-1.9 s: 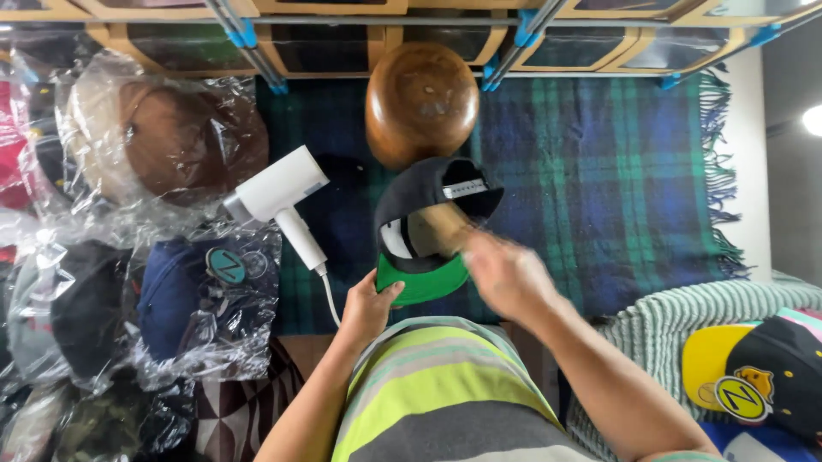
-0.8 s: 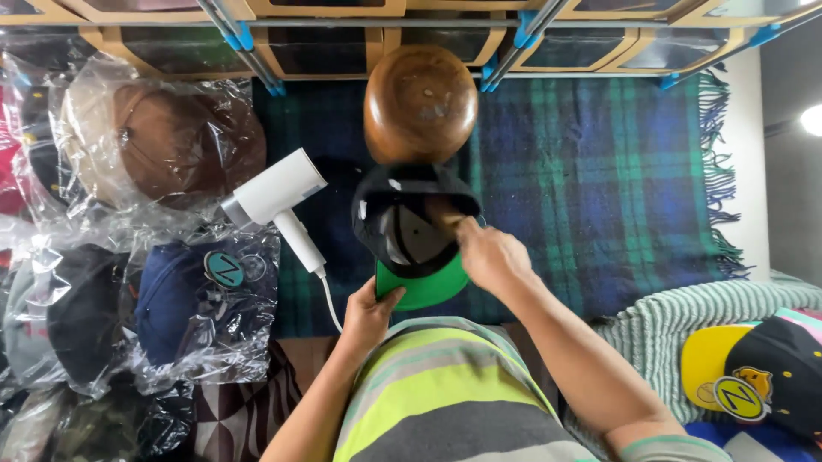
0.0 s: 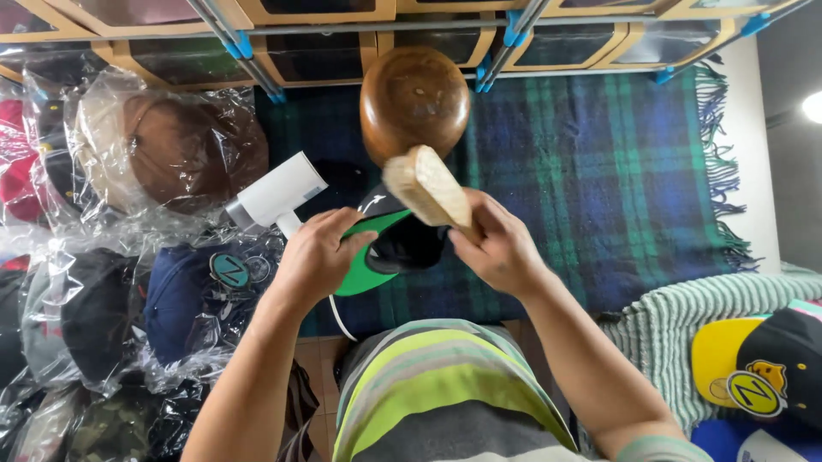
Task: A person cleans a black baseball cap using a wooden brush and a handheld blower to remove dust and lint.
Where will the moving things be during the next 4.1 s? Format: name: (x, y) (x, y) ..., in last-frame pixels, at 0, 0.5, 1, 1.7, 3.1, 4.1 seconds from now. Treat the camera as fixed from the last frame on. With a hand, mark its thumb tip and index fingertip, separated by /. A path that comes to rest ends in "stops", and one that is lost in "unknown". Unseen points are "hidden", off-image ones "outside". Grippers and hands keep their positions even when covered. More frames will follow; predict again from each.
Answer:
black baseball cap with green underbrim: (388, 241) (390, 214) (389, 205) (395, 212) (399, 214) (395, 203)
wooden brush: (433, 193) (417, 114) (415, 218) (434, 226) (453, 217) (412, 243)
left hand: (372, 233)/(363, 221) (355, 240)/(347, 220) (341, 245)/(339, 236) (342, 235)/(337, 220) (347, 246)/(341, 234) (343, 234)/(340, 218)
right hand: (450, 229)/(471, 231) (428, 175)/(442, 167) (428, 261)/(436, 221) (453, 266)/(452, 242) (465, 257)/(465, 236) (430, 274)/(427, 255)

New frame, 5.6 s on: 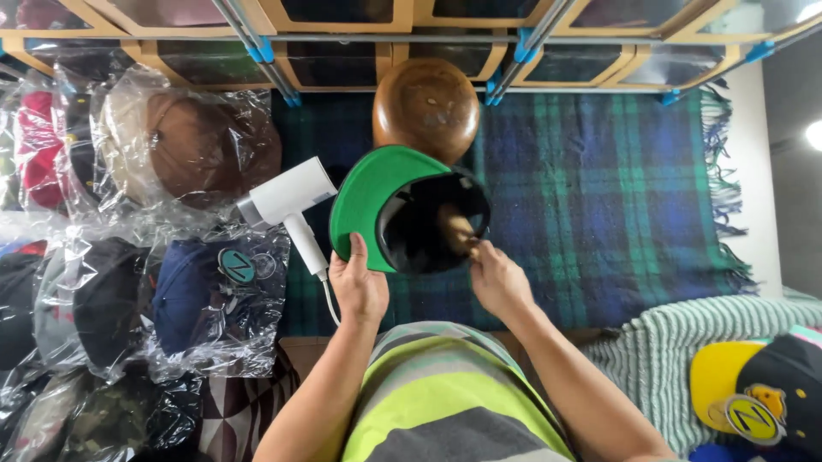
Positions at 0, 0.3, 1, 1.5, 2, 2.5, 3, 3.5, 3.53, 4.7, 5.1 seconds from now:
black baseball cap with green underbrim: (407, 210) (397, 210) (391, 208) (413, 216) (393, 208) (422, 197) (418, 206) (407, 208) (410, 211) (411, 218) (408, 199)
wooden brush: (459, 231) (412, 251) (425, 248) (439, 219) (444, 262) (413, 262) (425, 217) (410, 276) (409, 271) (413, 232) (434, 217)
left hand: (354, 234)/(353, 223) (348, 233)/(350, 220) (342, 242)/(342, 234) (362, 247)/(362, 242) (354, 173)/(350, 180) (411, 143)/(405, 135) (407, 142)/(402, 134) (398, 141)/(392, 133) (400, 142)/(394, 135) (384, 167)/(383, 174) (385, 142)/(380, 140)
right hand: (472, 265)/(477, 254) (444, 265)/(442, 255) (441, 279)/(443, 257) (458, 248)/(455, 241) (478, 286)/(470, 275) (440, 277)/(425, 265) (453, 250)/(443, 236) (447, 291)/(437, 284) (448, 283)/(439, 276) (441, 258)/(434, 256) (466, 250)/(454, 235)

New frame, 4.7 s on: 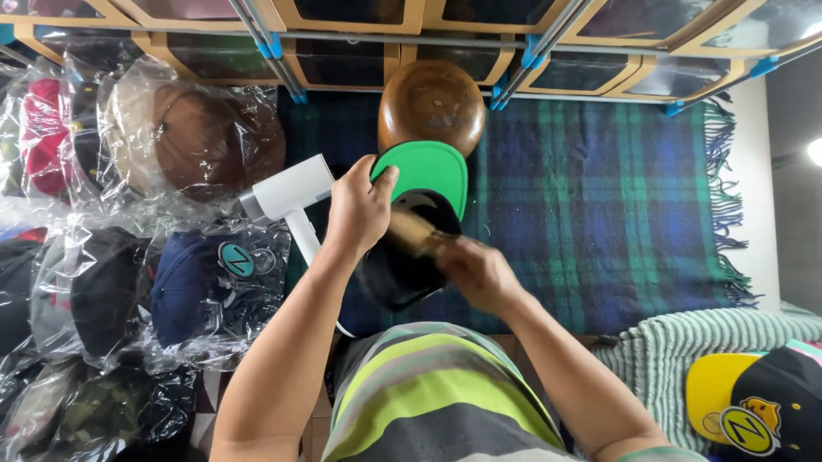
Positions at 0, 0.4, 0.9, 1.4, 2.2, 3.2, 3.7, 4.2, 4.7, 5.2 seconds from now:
black baseball cap with green underbrim: (414, 221) (411, 201) (413, 207) (415, 204) (416, 216) (417, 215) (414, 198) (426, 201) (415, 206) (398, 210)
wooden brush: (415, 235) (436, 220) (404, 270) (420, 213) (416, 277) (415, 263) (424, 276) (436, 222) (412, 275) (478, 236)
left hand: (389, 168)/(387, 175) (390, 144)/(386, 142) (400, 138)/(390, 125) (400, 133)/(393, 126) (395, 155)/(395, 156) (392, 158)/(390, 156) (397, 134)/(391, 121) (418, 140)/(415, 130) (394, 145)/(391, 140) (330, 215)/(326, 223)
right hand: (442, 261)/(435, 259) (467, 254)/(456, 239) (446, 295)/(434, 287) (457, 246)/(441, 232) (452, 293)/(447, 286) (449, 284)/(438, 275) (458, 298)/(451, 290) (463, 255)/(459, 247) (446, 287)/(433, 282) (510, 264)/(498, 246)

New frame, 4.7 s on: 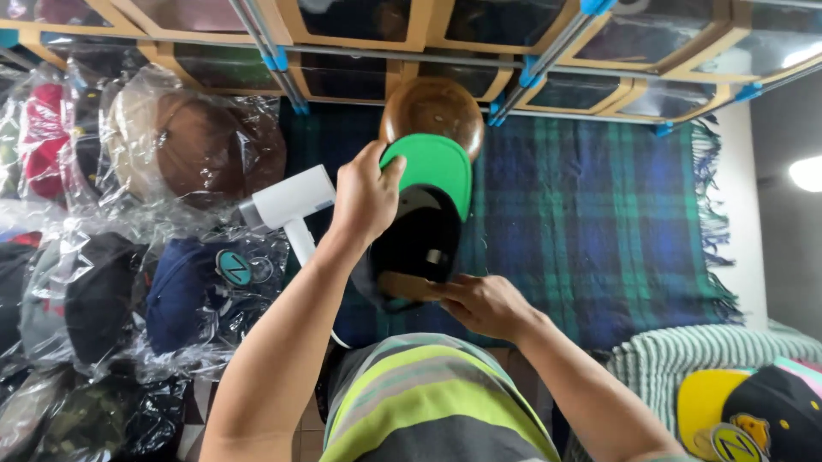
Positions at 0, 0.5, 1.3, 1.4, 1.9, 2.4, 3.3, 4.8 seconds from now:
black baseball cap with green underbrim: (417, 219) (400, 223) (408, 244) (410, 242) (405, 245) (406, 246) (410, 241) (431, 239)
wooden brush: (412, 287) (478, 250) (450, 252) (423, 261) (412, 267) (461, 237) (435, 256) (413, 262)
left hand: (399, 160)/(395, 155) (333, 226)/(329, 234) (372, 288)/(365, 275) (378, 283)/(369, 271) (372, 289)/(367, 274) (371, 286)/(365, 270) (373, 279)/(363, 261) (381, 248)/(376, 236)
right hand: (446, 300)/(433, 295) (509, 279)/(498, 260) (475, 287)/(471, 270) (451, 300)/(447, 280) (442, 294)/(435, 280) (475, 268)/(473, 253) (453, 280)/(455, 274) (431, 289)/(429, 276)

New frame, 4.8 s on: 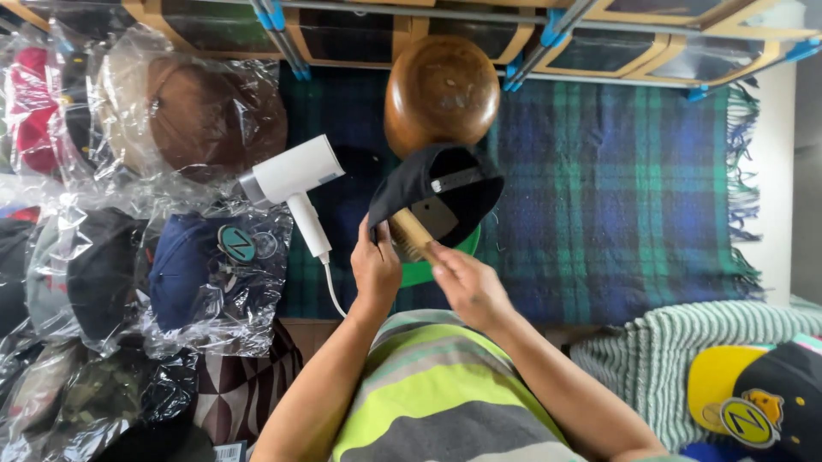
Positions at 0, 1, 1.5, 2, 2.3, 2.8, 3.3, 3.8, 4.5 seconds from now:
black baseball cap with green underbrim: (434, 212) (430, 218) (425, 222) (434, 225) (423, 233) (406, 234) (399, 213) (394, 180) (404, 172)
wooden brush: (415, 236) (406, 243) (437, 227) (466, 210) (481, 217) (437, 228) (440, 212) (449, 208) (448, 192)
left hand: (382, 222)/(375, 209) (377, 222)/(367, 201) (378, 223)/(366, 202) (389, 222)/(378, 199) (384, 217)/(376, 193) (398, 172)/(380, 162) (412, 251)/(377, 221) (351, 216)/(338, 204) (352, 185)/(345, 186)
right hand: (434, 265)/(431, 251) (432, 268)/(421, 256) (456, 261)/(456, 244) (480, 236)/(478, 220) (494, 242)/(495, 218) (464, 265)/(462, 248) (450, 258)/(454, 252) (486, 259)/(476, 225) (466, 231)/(463, 203)

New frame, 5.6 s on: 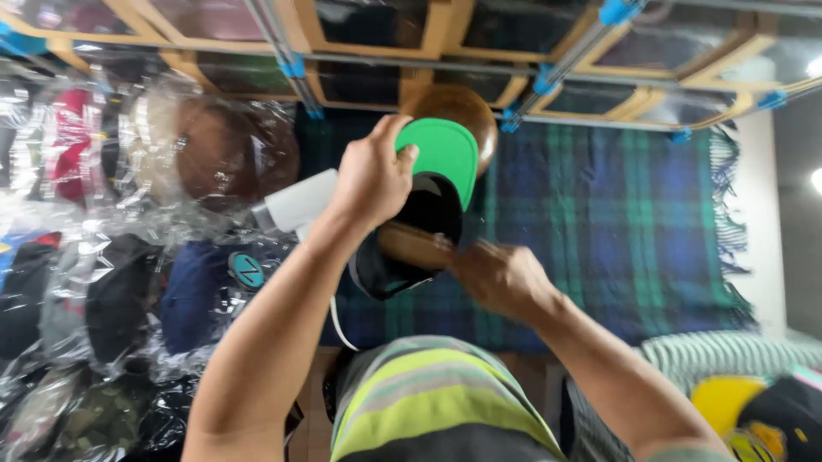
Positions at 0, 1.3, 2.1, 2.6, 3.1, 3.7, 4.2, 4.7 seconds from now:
black baseball cap with green underbrim: (417, 208) (417, 205) (411, 204) (445, 238) (438, 261) (433, 263) (448, 258) (436, 253)
wooden brush: (417, 248) (462, 239) (419, 270) (404, 264) (473, 193) (461, 203) (406, 244) (445, 222)
left hand: (409, 149)/(409, 120) (371, 210)/(355, 191) (375, 157)/(369, 133) (386, 263)/(393, 253) (399, 282)/(392, 258) (397, 292)/(383, 254) (399, 297)/(394, 260) (404, 301)/(392, 273)
right hand: (460, 265)/(453, 263) (480, 268)/(479, 257) (452, 289)/(442, 278) (444, 297)/(435, 274) (489, 236)/(488, 209) (467, 239)/(476, 237) (424, 270)/(437, 263) (461, 257)/(470, 254)

